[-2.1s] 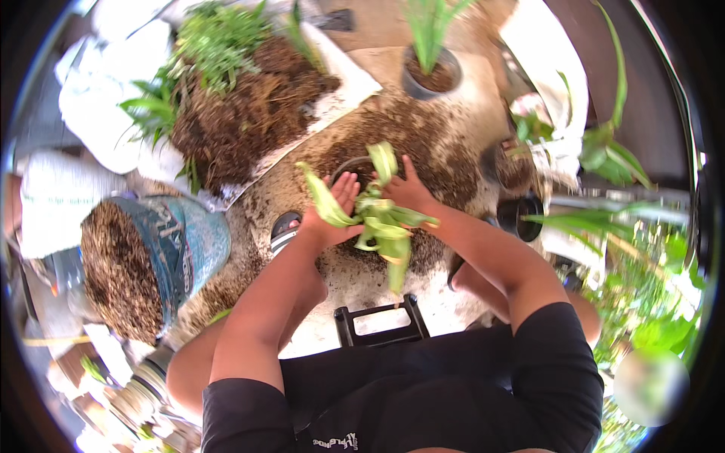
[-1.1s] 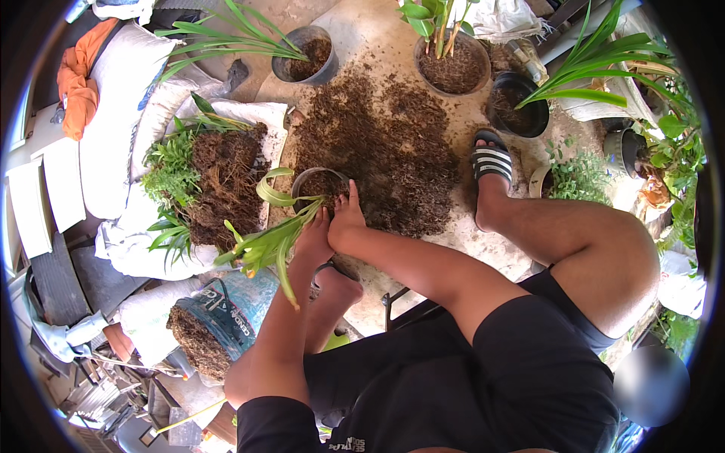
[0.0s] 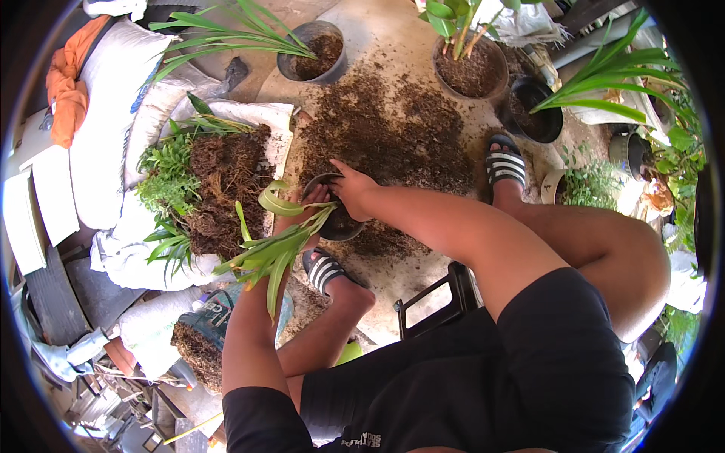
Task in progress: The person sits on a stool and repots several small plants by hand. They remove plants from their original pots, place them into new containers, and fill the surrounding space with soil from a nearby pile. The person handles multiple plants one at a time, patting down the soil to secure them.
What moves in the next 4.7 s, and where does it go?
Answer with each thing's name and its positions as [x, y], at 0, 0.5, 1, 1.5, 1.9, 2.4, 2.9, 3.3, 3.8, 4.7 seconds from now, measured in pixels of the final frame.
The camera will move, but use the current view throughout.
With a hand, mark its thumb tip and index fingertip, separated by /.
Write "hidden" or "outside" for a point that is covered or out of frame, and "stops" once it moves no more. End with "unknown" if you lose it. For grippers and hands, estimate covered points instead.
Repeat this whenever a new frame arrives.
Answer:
grey pot with pale green variegated plant: [333, 206] [333, 207] [330, 202] [281, 201] [282, 199] [350, 179] [347, 188] [346, 189] stops
left hand: [314, 219]/[327, 193] [327, 243]/[330, 213] [310, 222]/[310, 217] [230, 199]/[230, 175] [227, 208]/[234, 184] [321, 196]/[322, 184] [334, 209]/[337, 209] [344, 201]/[304, 183] [348, 190]/[328, 176] [351, 198]/[341, 187]
right hand: [355, 208]/[336, 192] [361, 220]/[352, 197] [356, 194]/[361, 172] [311, 241]/[346, 150] [315, 228]/[333, 137] [350, 242]/[340, 208] [355, 238]/[342, 212] [369, 221]/[367, 192] [426, 192]/[425, 171] [377, 147]/[374, 102]

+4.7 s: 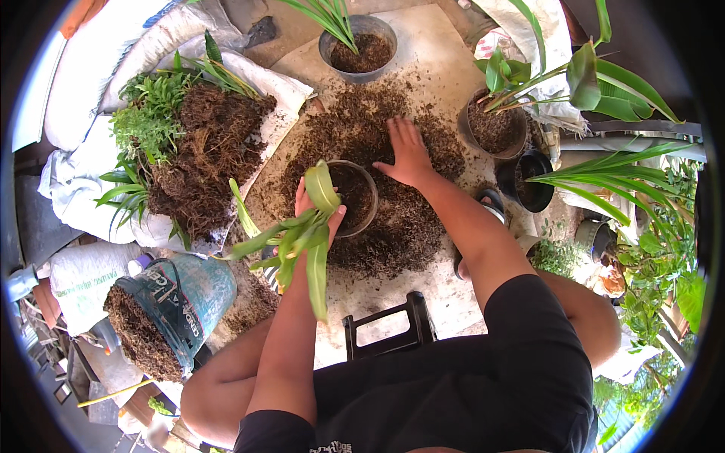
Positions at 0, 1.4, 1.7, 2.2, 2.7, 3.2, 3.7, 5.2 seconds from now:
grey pot with pale green variegated plant: [340, 198] [336, 204] [337, 206] [335, 209] [334, 202] [323, 206] [339, 205] [339, 205]
left hand: [346, 206]/[336, 191] [328, 192]/[322, 179] [329, 188]/[324, 178] [340, 197]/[333, 182] [356, 213]/[342, 197] [369, 228]/[347, 206] [294, 189]/[308, 170] [312, 197]/[323, 177]
right hand: [377, 162]/[391, 118] [358, 171]/[368, 160] [364, 178]/[375, 156] [365, 181]/[365, 168] [331, 173]/[322, 166] [342, 171]/[337, 166] [343, 227]/[347, 191] [342, 228]/[345, 195]

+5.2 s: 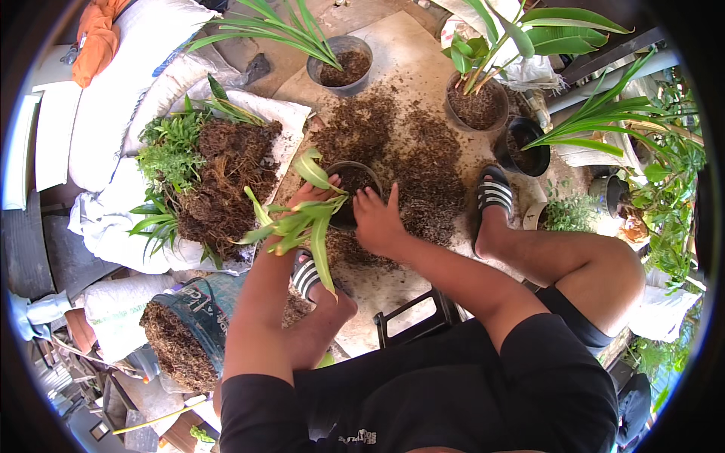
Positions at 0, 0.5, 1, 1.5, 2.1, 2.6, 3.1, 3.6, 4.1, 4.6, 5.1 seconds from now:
left hand: [330, 201]/[338, 182] [346, 227]/[344, 205] [341, 214]/[336, 194] [367, 225]/[358, 202] [358, 212]/[362, 202] [368, 221]/[365, 205] [334, 201]/[343, 188] [347, 199]/[357, 181] [350, 220]/[352, 200] [361, 222]/[354, 198] [348, 212]/[359, 182]
right hand: [360, 223]/[359, 193] [353, 222]/[361, 195] [372, 222]/[372, 194] [397, 212]/[379, 196] [373, 247]/[365, 215] [379, 227]/[373, 197] [383, 232]/[376, 187] [379, 223]/[367, 180] [372, 232]/[373, 188] [368, 219]/[366, 188] [372, 215]/[368, 189]

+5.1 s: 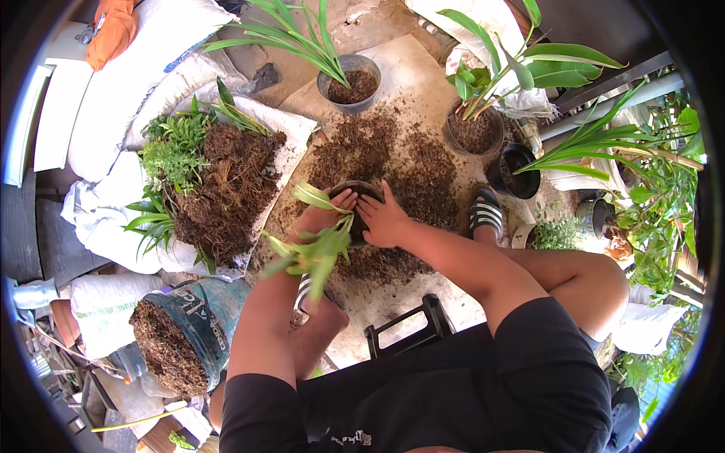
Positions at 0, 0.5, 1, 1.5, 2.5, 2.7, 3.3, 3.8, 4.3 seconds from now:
left hand: [341, 227]/[353, 198] [358, 228]/[341, 206] [338, 225]/[332, 206] [345, 225]/[337, 210] [311, 229]/[328, 218] [340, 248]/[338, 223] [332, 228]/[343, 201] [331, 226]/[343, 202] [335, 234]/[340, 207]
right hand: [365, 231]/[361, 205] [386, 240]/[376, 207] [366, 250]/[364, 220] [351, 251]/[350, 223] [362, 260]/[359, 235] [363, 263]/[361, 239] [360, 228]/[351, 203] [360, 224]/[349, 204] [368, 229]/[359, 209]

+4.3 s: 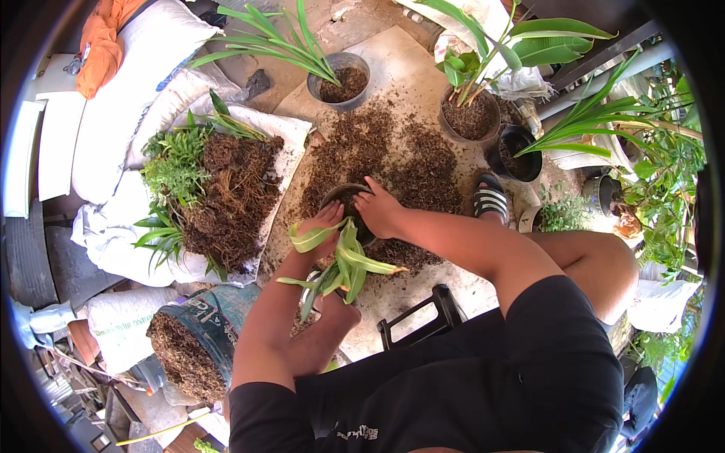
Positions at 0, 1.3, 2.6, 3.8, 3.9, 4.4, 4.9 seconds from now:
left hand: [339, 233]/[341, 205] [333, 210]/[336, 203] [331, 207]/[335, 201] [361, 204]/[359, 201] [357, 209]/[353, 206] [362, 209]/[358, 204] [359, 223]/[349, 210]
right hand: [370, 224]/[359, 205] [354, 251]/[361, 219] [362, 215]/[349, 201] [387, 249]/[375, 224] [385, 249]/[370, 226] [369, 252]/[366, 232] [361, 238]/[368, 206]

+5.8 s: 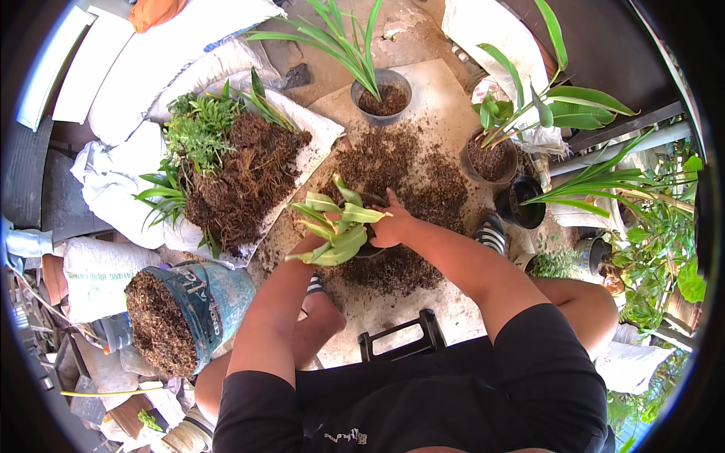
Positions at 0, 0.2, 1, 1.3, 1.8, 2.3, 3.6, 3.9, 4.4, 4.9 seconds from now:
grey pot with pale green variegated plant: [362, 224] [362, 224] [362, 224] [362, 224] [362, 224] [362, 224] [381, 180] [385, 176] [416, 147] [434, 112]
left hand: [344, 215]/[350, 207] [345, 210]/[350, 202] [338, 221]/[345, 215] [337, 222]/[340, 213] [384, 251]/[400, 256] [376, 242]/[399, 244] [337, 172]/[338, 161] [341, 175]/[343, 167] [378, 138]/[380, 142] [409, 117]/[405, 111]
right hand: [373, 237]/[368, 214] [381, 227]/[363, 213] [381, 239]/[374, 222] [380, 242]/[374, 229] [398, 271]/[400, 257] [402, 275]/[408, 258] [405, 195]/[406, 194] [420, 174]/[421, 175] [435, 166]/[442, 164] [443, 134]/[453, 135]

